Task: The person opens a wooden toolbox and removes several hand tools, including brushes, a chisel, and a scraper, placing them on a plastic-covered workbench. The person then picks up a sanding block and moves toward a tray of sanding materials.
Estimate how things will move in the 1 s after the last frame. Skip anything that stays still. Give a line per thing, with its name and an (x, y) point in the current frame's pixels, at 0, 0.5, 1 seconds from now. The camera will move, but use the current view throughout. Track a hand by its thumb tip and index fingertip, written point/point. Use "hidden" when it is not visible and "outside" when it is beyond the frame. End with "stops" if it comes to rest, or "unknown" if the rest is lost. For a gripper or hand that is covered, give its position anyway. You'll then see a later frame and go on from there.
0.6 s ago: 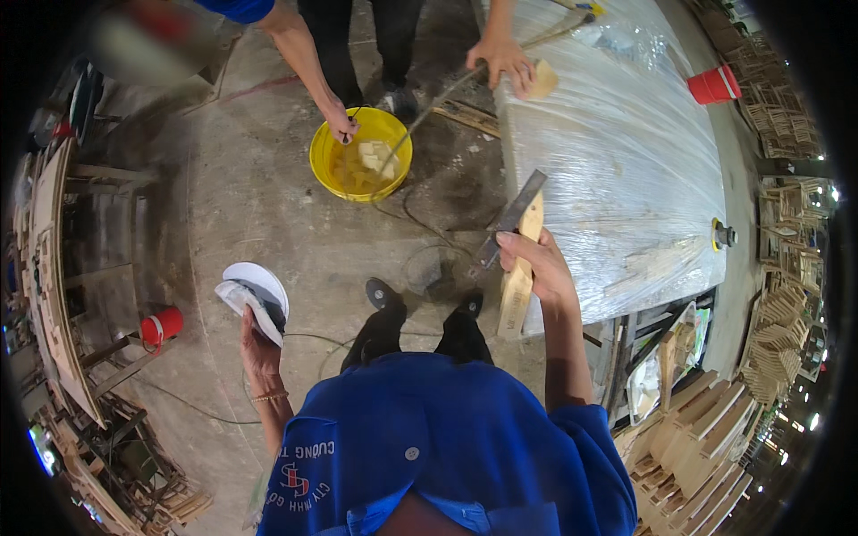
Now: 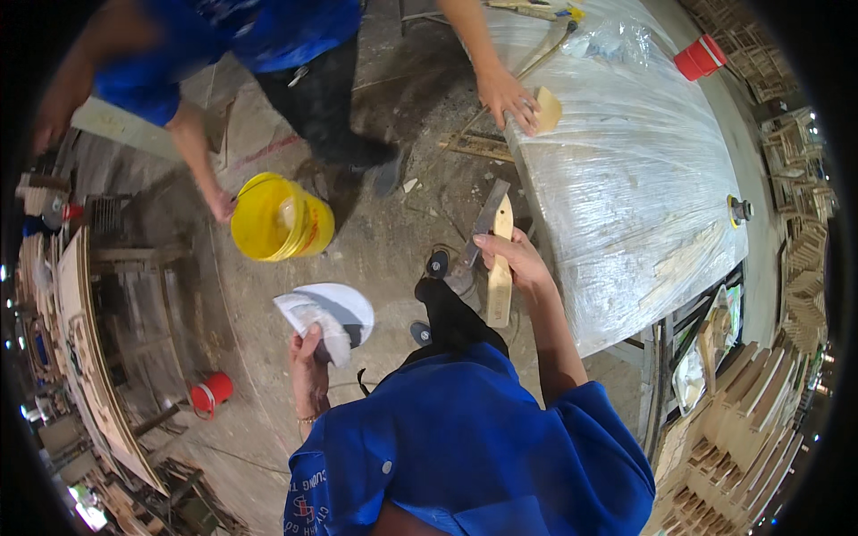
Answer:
white cap with crumpled cloth: (326, 318) (348, 172) (284, 44)
wooden stick and flat metal blade: (496, 251) (523, 185) (456, 116)
left hand: (312, 327)/(312, 317) (329, 172)/(329, 166) (275, 47)/(281, 48)
right hand: (481, 239)/(487, 244) (509, 178)/(514, 182) (448, 115)/(453, 121)

